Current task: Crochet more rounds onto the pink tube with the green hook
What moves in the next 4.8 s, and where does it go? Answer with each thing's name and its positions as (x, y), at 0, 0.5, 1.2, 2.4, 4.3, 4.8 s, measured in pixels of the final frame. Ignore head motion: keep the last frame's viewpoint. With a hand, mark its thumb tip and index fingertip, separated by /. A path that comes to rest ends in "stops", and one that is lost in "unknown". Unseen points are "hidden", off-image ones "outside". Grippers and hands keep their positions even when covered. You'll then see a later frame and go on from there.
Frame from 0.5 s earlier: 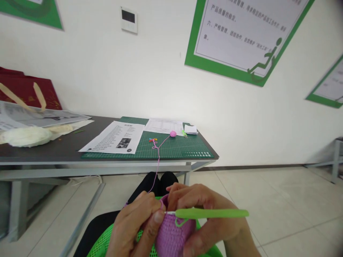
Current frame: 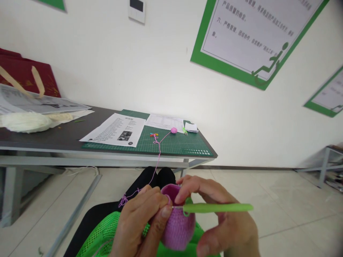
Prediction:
pink crocheted tube: (177, 220) (185, 228) (185, 222) (195, 227) (212, 215) (200, 221)
green crochet hook: (215, 208) (235, 246) (221, 238) (224, 235) hidden hidden
pink yarn strand: (140, 190) (170, 216) (144, 200) (159, 190) hidden (167, 190)
left hand: (166, 206)/(175, 218) (182, 224)/(183, 241) (181, 218)/(154, 164) (191, 222)/(171, 162) unknown
right hand: outside/(178, 209) (199, 222)/(192, 244) (191, 215)/(195, 239) (202, 217)/(193, 232) (211, 201)/(214, 222) unknown

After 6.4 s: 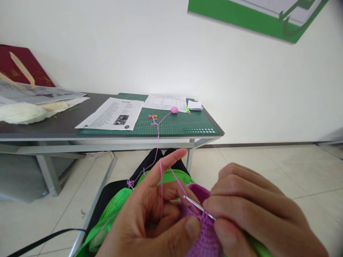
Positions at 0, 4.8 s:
pink crocheted tube: (200, 225) (211, 186)
green crochet hook: (248, 239) (264, 184)
right hand: (199, 222)/(207, 226) (223, 148)/(208, 170)

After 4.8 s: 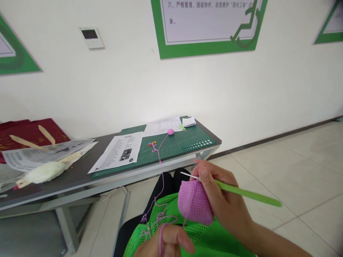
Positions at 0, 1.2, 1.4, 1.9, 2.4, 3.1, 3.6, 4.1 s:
pink crocheted tube: (195, 202) (246, 191) (215, 199) (176, 231) (180, 225) (169, 226) (151, 234) (158, 231)
green crochet hook: (236, 190) (266, 164) (234, 172) (201, 204) (206, 200) (204, 219) (189, 236) (195, 242)
pink yarn strand: hidden (153, 220) (137, 225) (137, 225) (156, 222) (143, 218) (146, 204) (150, 205)
right hand: (197, 166)/(195, 188) (228, 163)/(237, 173) (198, 171)/(216, 187) (169, 194)/(183, 216) (176, 190)/(185, 213) (167, 198)/(177, 221) (155, 205)/(162, 228) (155, 211)/(161, 228)

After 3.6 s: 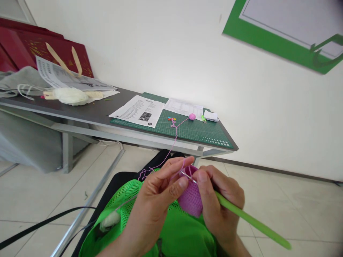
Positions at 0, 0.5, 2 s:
pink crocheted tube: (191, 193) (200, 193) (221, 200)
green crochet hook: (238, 212) (255, 221) (270, 218)
pink yarn strand: (183, 166) (185, 168) (196, 163)
left hand: (191, 176)/(190, 160) (205, 188)/(198, 157) (232, 187)/(212, 153)
right hand: (197, 171)/(196, 192) (200, 175)/(202, 192) (221, 180)/(224, 196)

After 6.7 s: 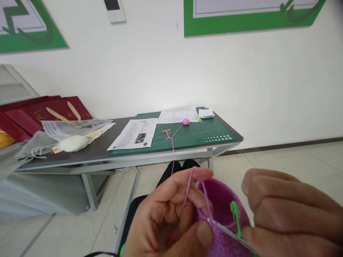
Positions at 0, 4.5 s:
pink crocheted tube: (223, 220) (226, 227)
green crochet hook: (252, 250) (283, 223)

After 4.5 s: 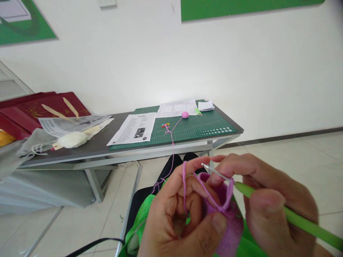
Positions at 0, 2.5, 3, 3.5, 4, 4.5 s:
pink crocheted tube: (224, 218) hidden (287, 177) (267, 182) (210, 206) (201, 203)
green crochet hook: (284, 213) hidden (318, 149) (293, 152) (231, 169) (223, 171)
pink yarn strand: (185, 182) (168, 179) (166, 184) (169, 190) (180, 189) (172, 183)
left hand: (234, 210)/(213, 162) (153, 171)/(151, 164) (156, 174)/(155, 167) (150, 167)/(152, 158) (160, 168)/(176, 167) (160, 192)/(163, 184)

